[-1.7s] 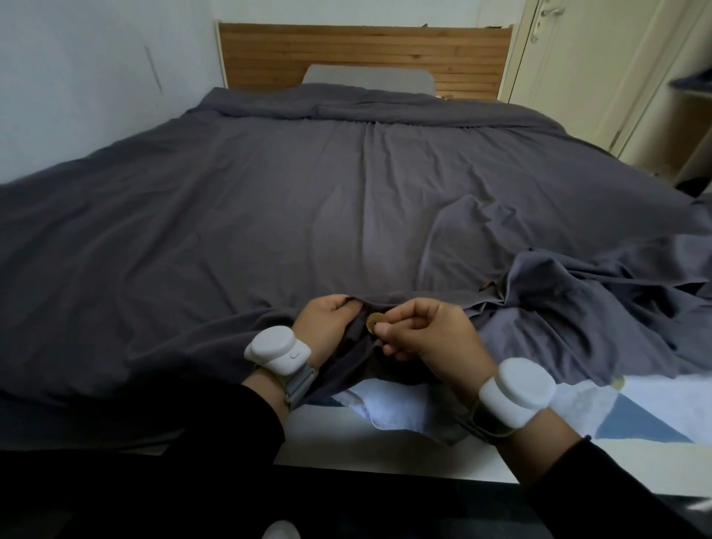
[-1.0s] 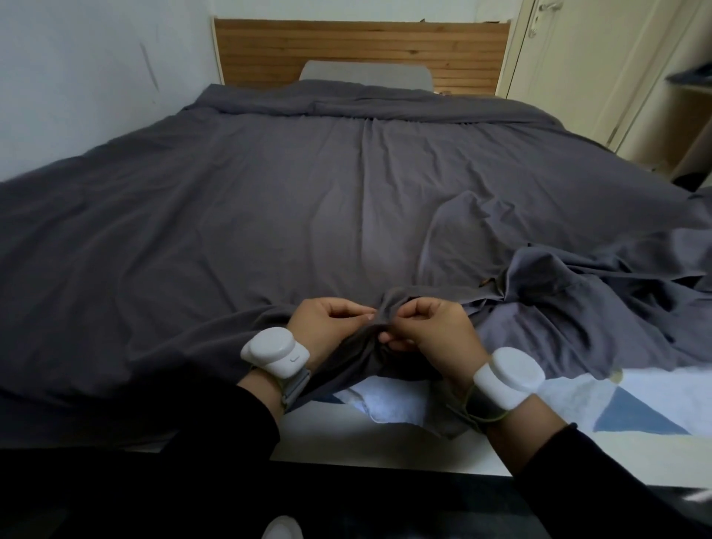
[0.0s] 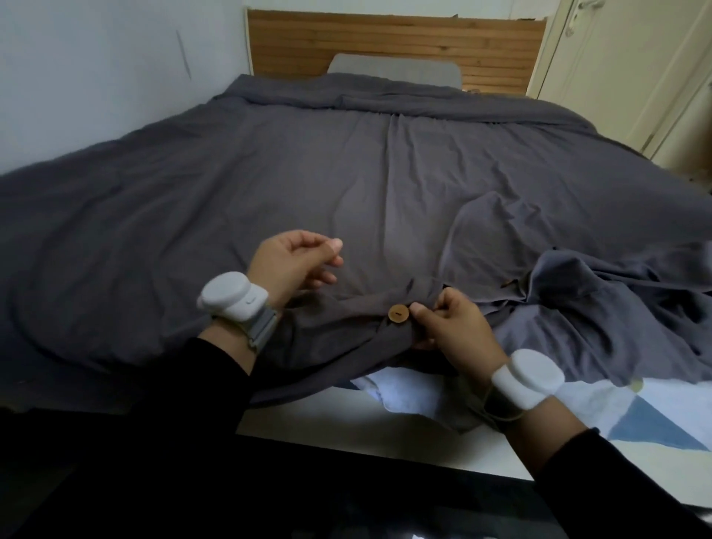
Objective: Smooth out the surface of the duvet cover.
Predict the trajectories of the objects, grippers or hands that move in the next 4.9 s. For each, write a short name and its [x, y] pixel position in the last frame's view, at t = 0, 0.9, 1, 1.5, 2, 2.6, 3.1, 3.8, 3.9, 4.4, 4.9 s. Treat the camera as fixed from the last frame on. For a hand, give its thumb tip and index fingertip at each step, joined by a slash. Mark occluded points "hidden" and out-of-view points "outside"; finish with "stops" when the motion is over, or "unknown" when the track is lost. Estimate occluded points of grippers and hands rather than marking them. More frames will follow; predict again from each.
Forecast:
dark gray duvet cover with wooden buttons: [373, 224] [332, 200] [331, 201] [323, 208] [313, 214] stops
left hand: [337, 243]/[335, 249] [255, 266]/[263, 266] [261, 262]/[272, 266] [277, 324]/[275, 301] [267, 325]/[267, 322] [276, 326]/[272, 319] [256, 286]/[259, 290] [249, 275]/[253, 284] [251, 278]/[254, 287] [256, 288]/[264, 295] [272, 319]/[266, 305]
right hand: [412, 302]/[432, 314] [392, 268]/[407, 262] [396, 255]/[416, 245] [282, 341]/[272, 320] [274, 324]/[281, 315] [276, 328]/[283, 326] [267, 322]/[276, 321] [273, 308]/[277, 310] [273, 307]/[277, 310] [276, 309]/[272, 318] [279, 310]/[273, 316]

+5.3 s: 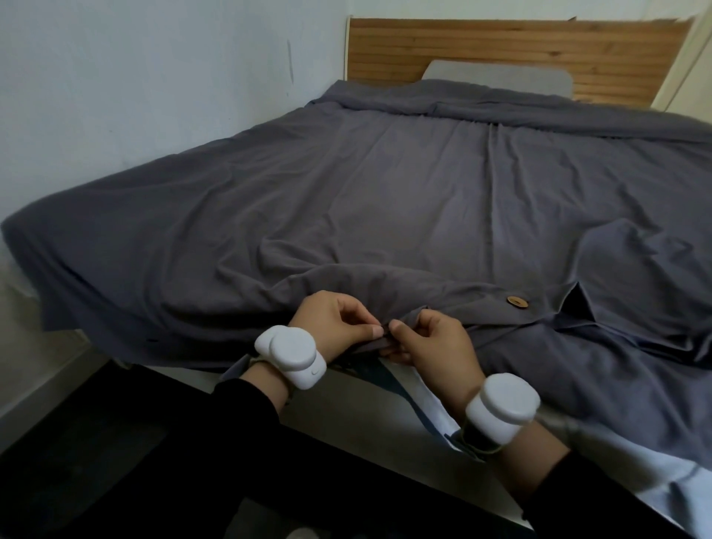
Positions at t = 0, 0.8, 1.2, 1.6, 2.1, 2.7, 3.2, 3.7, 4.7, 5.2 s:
dark gray duvet cover with wooden buttons: [436, 228] [433, 232] [430, 232] [407, 231] [355, 223] [334, 211] [333, 217] [328, 219] stops
left hand: [383, 329]/[382, 326] [380, 315]/[383, 319] [229, 283]/[235, 293] [223, 329]/[236, 337] [191, 279]/[196, 282] [205, 271]/[212, 270] [183, 289]/[207, 284] [198, 307]/[208, 301] [203, 310]/[207, 309] [196, 309]/[213, 304]
right hand: [393, 321]/[392, 335] [385, 336]/[398, 348] [391, 322]/[394, 325] [378, 295]/[380, 295] [196, 337]/[219, 300] [249, 261]/[261, 287] [214, 306]/[210, 297] [219, 298]/[214, 279] [213, 296]/[217, 312] [228, 272]/[233, 291]

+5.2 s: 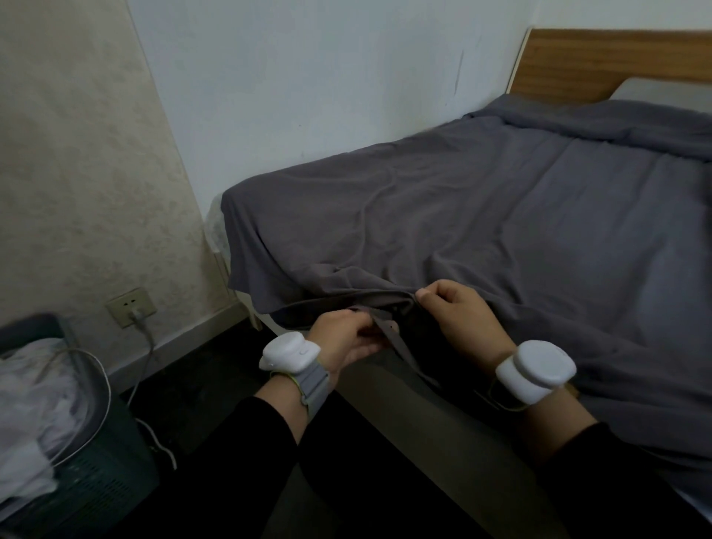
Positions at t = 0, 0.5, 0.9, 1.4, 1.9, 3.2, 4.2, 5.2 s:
dark gray duvet cover with wooden buttons: [547, 262] [550, 263] [552, 264] [554, 265] [555, 265] [523, 264] [407, 225] [412, 224]
left hand: [377, 315]/[389, 313] [388, 318]/[384, 305] [380, 321]/[379, 301] [387, 306]/[382, 304] [378, 320]/[369, 305] [267, 288]/[282, 293] [257, 273]/[266, 271] [271, 263]/[281, 269]
right hand: [416, 286]/[419, 308] [410, 291]/[412, 312] [401, 303]/[394, 300] [391, 329]/[389, 311] [389, 315]/[391, 317] [364, 324]/[354, 324] [257, 273]/[259, 286] [270, 264]/[264, 265]

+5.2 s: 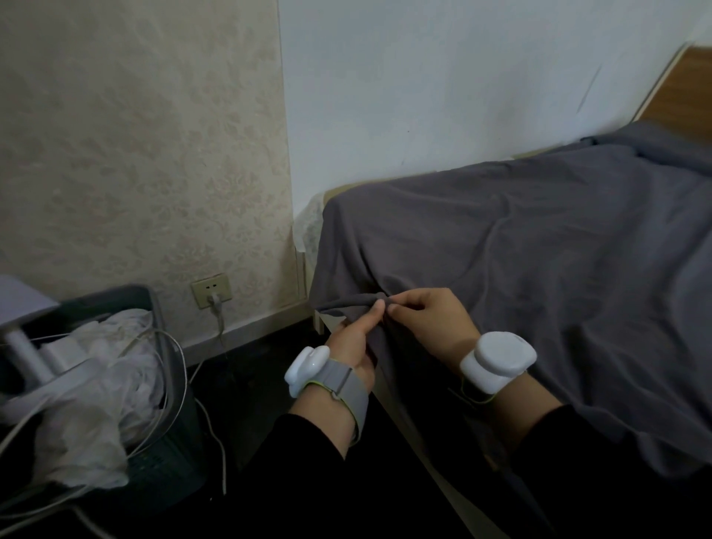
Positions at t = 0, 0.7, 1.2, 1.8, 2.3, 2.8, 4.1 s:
dark gray duvet cover with wooden buttons: [587, 298] [592, 301] [596, 303] [603, 306] [608, 311] [608, 312] [633, 326]
left hand: [385, 301]/[389, 305] [376, 299]/[377, 297] [378, 301]/[376, 296] [384, 299]/[383, 298] [387, 312]/[384, 305] [387, 309]/[379, 301] [364, 303]/[387, 317]
right hand: [388, 304]/[379, 302] [398, 302]/[387, 302] [389, 304]/[392, 307] [387, 315]/[392, 301] [401, 308]/[405, 299] [404, 303]/[401, 308] [404, 324]/[402, 314]

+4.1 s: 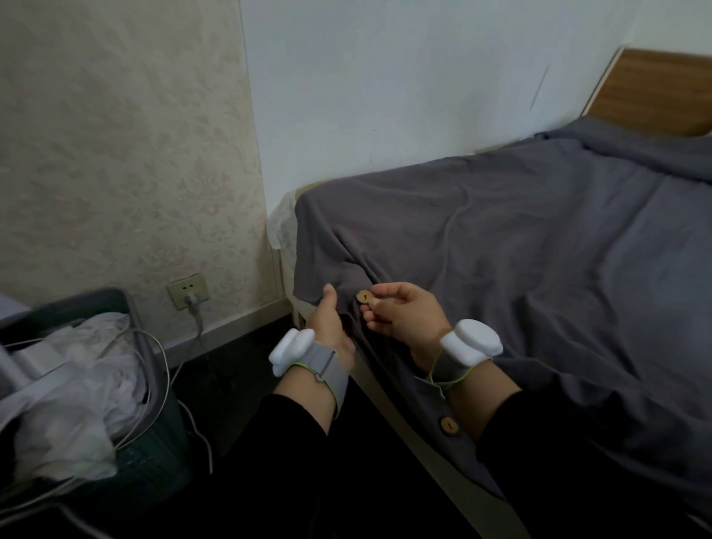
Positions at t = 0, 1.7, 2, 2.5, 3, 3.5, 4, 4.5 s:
dark gray duvet cover with wooden buttons: [562, 289] outside outside outside outside outside hidden outside
left hand: [335, 285]/[357, 298] [489, 304]/[502, 316] outside unknown
right hand: [370, 300]/[369, 292] [651, 538]/[643, 516] outside unknown

